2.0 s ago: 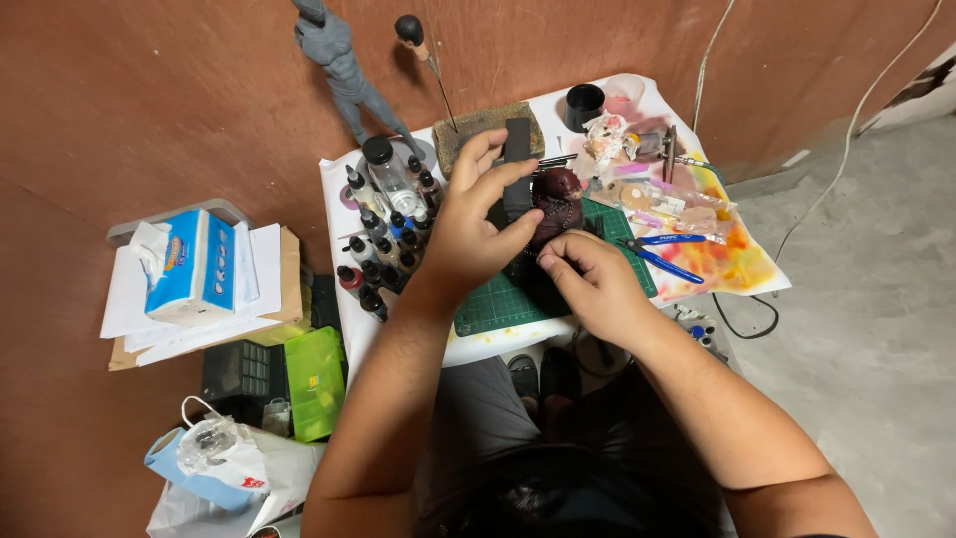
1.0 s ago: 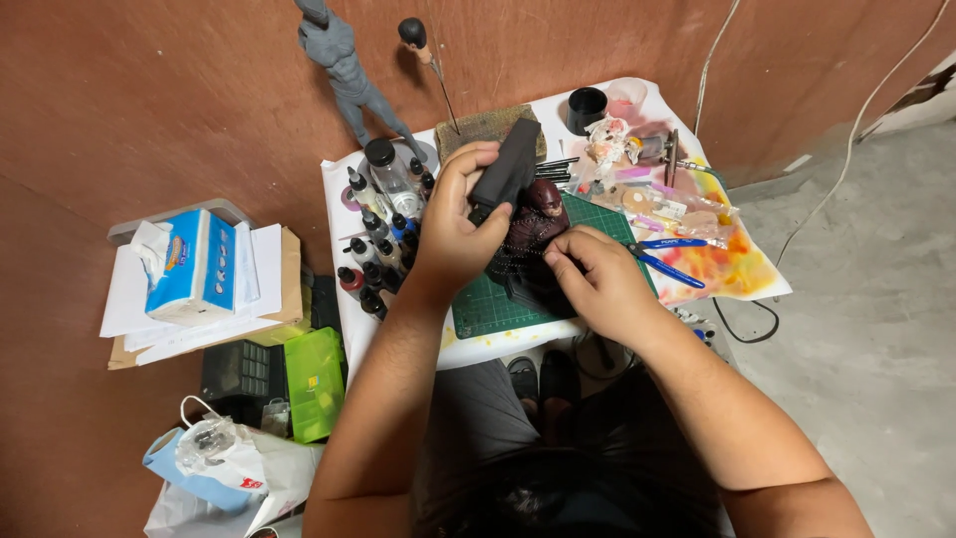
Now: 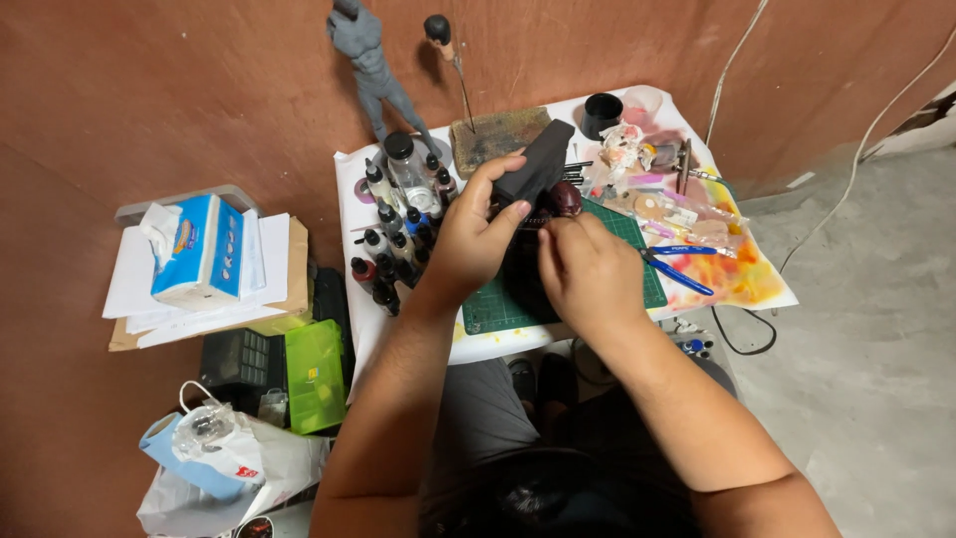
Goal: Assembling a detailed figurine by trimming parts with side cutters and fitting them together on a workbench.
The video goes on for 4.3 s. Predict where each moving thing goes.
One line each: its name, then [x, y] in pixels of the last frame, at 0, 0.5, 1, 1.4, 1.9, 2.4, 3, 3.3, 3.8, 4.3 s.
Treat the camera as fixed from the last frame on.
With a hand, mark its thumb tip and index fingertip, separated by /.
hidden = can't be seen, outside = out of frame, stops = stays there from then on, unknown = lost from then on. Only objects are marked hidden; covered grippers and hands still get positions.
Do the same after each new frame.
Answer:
thin metal chain: [533, 224] [539, 247] [541, 248] [543, 247] [544, 238] [542, 245] [543, 244] [545, 241] stops
left hand: [524, 201]/[521, 160] [522, 200]/[526, 161] [522, 211]/[524, 156] [524, 215]/[519, 147] [542, 256]/[488, 191] [535, 248]/[489, 190] stops
right hand: [545, 232]/[551, 232] [565, 240]/[573, 238] [568, 236]/[572, 239] [567, 235]/[572, 239] [568, 234]/[570, 240] [559, 246]/[561, 259] [565, 248]/[569, 263] [570, 242]/[574, 253] [576, 239]/[580, 247] [580, 238]/[582, 244]

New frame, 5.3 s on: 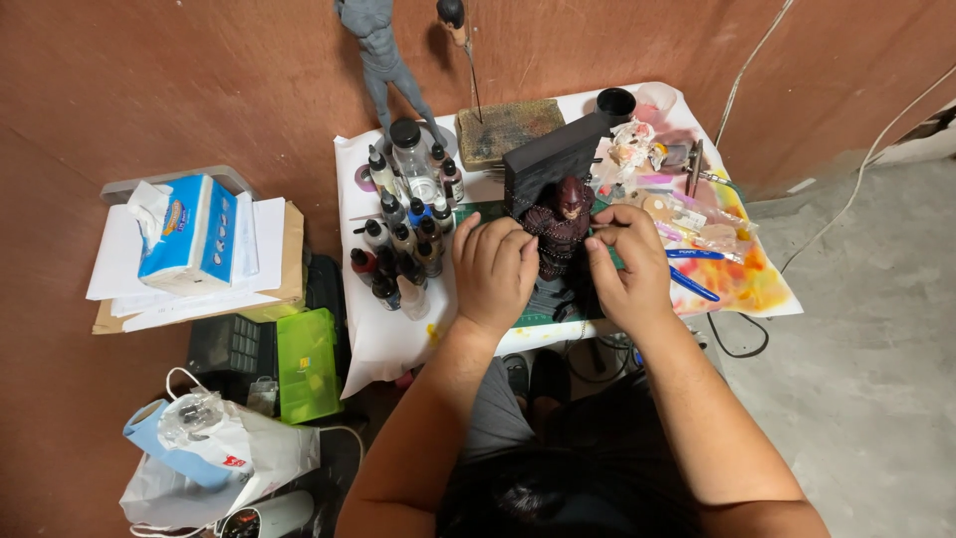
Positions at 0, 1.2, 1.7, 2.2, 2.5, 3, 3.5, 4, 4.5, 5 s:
blue-handled side cutters: [684, 267] [684, 267] [684, 267] [684, 267] [684, 267] [684, 267] [668, 257] [666, 261] [678, 256] [668, 250]
thin metal chain: [557, 235] [570, 229] [570, 226] [547, 234] [547, 230] [539, 227] [529, 225] stops
left hand: [535, 241]/[526, 239] [546, 236]/[549, 218] [546, 233]/[551, 224] [582, 255]/[585, 235] [584, 238]/[584, 226] [578, 230]/[577, 221] stops
right hand: [592, 236]/[594, 242] [603, 225]/[602, 233] [601, 218]/[603, 230] [605, 226]/[601, 241] [603, 225]/[600, 238] [606, 223]/[595, 231] [682, 273]/[687, 243] [674, 280]/[680, 248] [688, 270]/[683, 240] [675, 262]/[668, 237]

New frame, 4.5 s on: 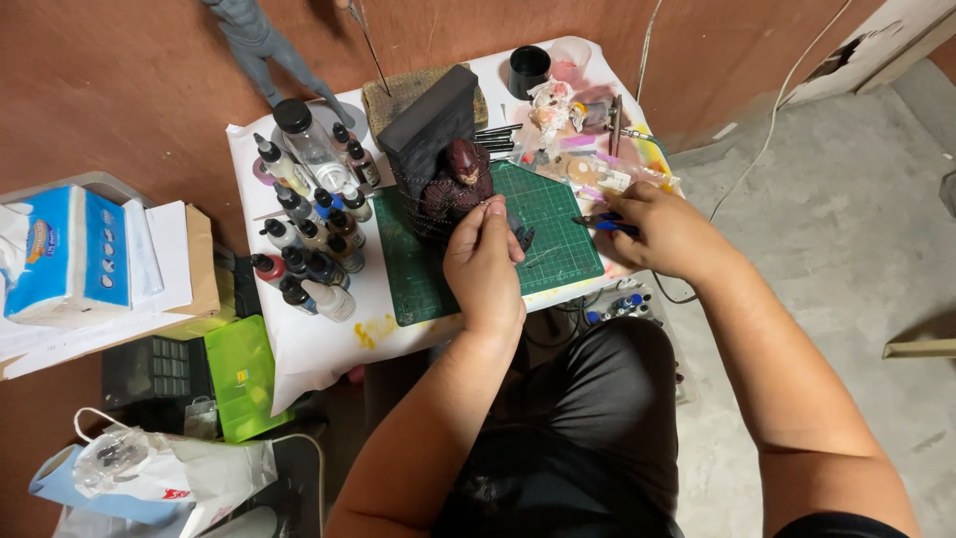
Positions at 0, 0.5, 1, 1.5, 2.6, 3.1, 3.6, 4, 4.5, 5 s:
dark red figurine on gray wall base: [445, 176] [445, 176] [445, 176] [445, 176] [411, 190] [393, 204] [423, 191] [434, 189] stops
blue-handled side cutters: [605, 223] [595, 218] [598, 221] [593, 223] [496, 223] [487, 225] [498, 224] [497, 223] [495, 223] [481, 228]
left hand: [499, 208]/[499, 197] [499, 208]/[499, 198] [499, 207]/[500, 197] [499, 208]/[501, 197] [501, 216]/[506, 222] [504, 217]/[509, 233] [521, 210]/[524, 196] [522, 210]/[525, 196] [517, 217]/[527, 209] [517, 217]/[527, 221]
right hand: [616, 236]/[609, 205] [603, 229]/[595, 203] [604, 232]/[597, 209] [601, 230]/[592, 209] [521, 234]/[514, 202] [512, 227]/[519, 215] [520, 231]/[539, 219] [519, 230]/[542, 222] [516, 229]/[539, 217] [509, 235]/[527, 230]

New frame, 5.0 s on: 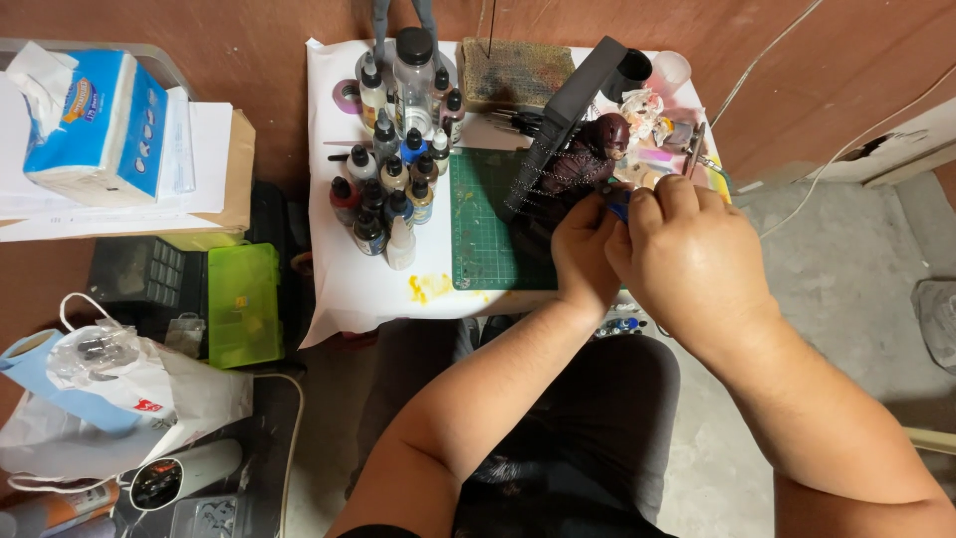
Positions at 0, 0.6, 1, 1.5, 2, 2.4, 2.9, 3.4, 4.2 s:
dark red figurine on gray wall base: [574, 155] [576, 156] [575, 156] [584, 155] [589, 154] [595, 155] [605, 148] stops
blue-handled side cutters: [620, 206] [620, 207] [617, 204] [637, 208] [648, 211] [652, 213] [653, 220] [660, 215] [661, 215]
thin metal chain: [554, 182] [556, 183] [556, 183] [568, 182] [575, 180] [579, 180] [607, 168] [617, 162] [619, 164]
left hand: [620, 208]/[629, 214] [620, 207]/[625, 226] [621, 211]/[618, 231] [631, 209]/[626, 233] [636, 205]/[641, 201] [638, 207]/[640, 204] [628, 215]/[632, 205] [637, 208]/[634, 201] [628, 214]/[640, 203]
right hand: [631, 221]/[652, 221] [632, 222]/[655, 216] [633, 221]/[653, 218] [647, 224]/[668, 199] [653, 224]/[673, 194] [656, 226]/[678, 199] stops

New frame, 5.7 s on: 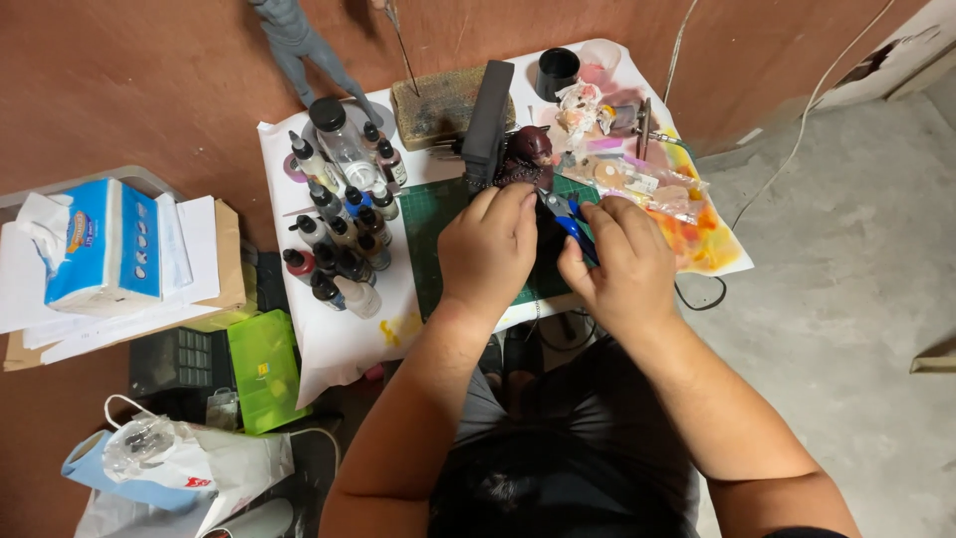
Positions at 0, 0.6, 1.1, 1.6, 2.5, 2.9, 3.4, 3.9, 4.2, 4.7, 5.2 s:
blue-handled side cutters: [569, 223] [566, 225] [571, 222] [567, 222] [578, 222] [580, 207] [580, 207] [575, 197] stops
thin metal chain: [520, 179] [520, 181] [530, 204] stops
left hand: [531, 198]/[529, 190] [523, 198]/[526, 189] [521, 197]/[526, 185] [521, 197]/[527, 187] [502, 171]/[459, 134] [490, 169]/[465, 137] [487, 159]/[462, 121] stops
right hand: [570, 235]/[583, 206] [567, 236]/[578, 207] [569, 234]/[578, 205] [563, 230]/[574, 202] [571, 229]/[578, 210] [578, 219]/[582, 203] [580, 226]/[580, 209] [586, 210]/[586, 204] [589, 205]/[588, 207] [591, 203]/[590, 214] [583, 209]/[581, 227]

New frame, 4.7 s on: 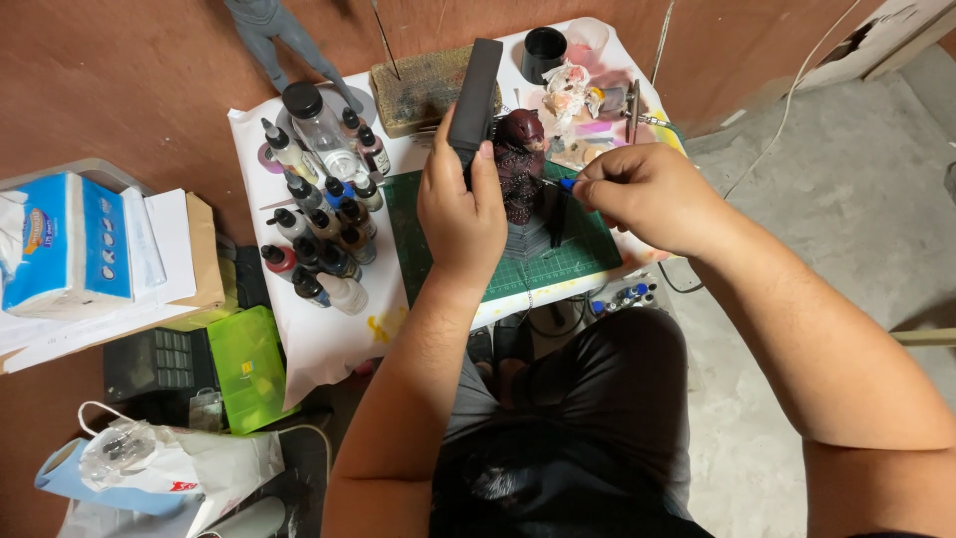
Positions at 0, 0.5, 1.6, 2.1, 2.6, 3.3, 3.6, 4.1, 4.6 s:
blue-handled side cutters: [566, 184] [565, 187] [569, 196] [568, 203] [562, 213] [555, 209] stops
thin metal chain: [518, 197] [518, 197] [518, 197] [518, 197] [518, 197] [514, 161] stops
left hand: [477, 144]/[451, 104] [477, 145]/[450, 105] [477, 145]/[451, 103] [476, 145]/[450, 102] [477, 145]/[451, 104] [524, 186]/[522, 160] [530, 180]/[522, 169] [530, 178]/[524, 167] [528, 175]/[535, 165]
right hand: [587, 190]/[585, 201] [580, 196]/[577, 216] [577, 209]/[575, 195] [570, 213]/[570, 198] [560, 220]/[564, 205] [551, 220]/[562, 201] [552, 219]/[564, 199] stops

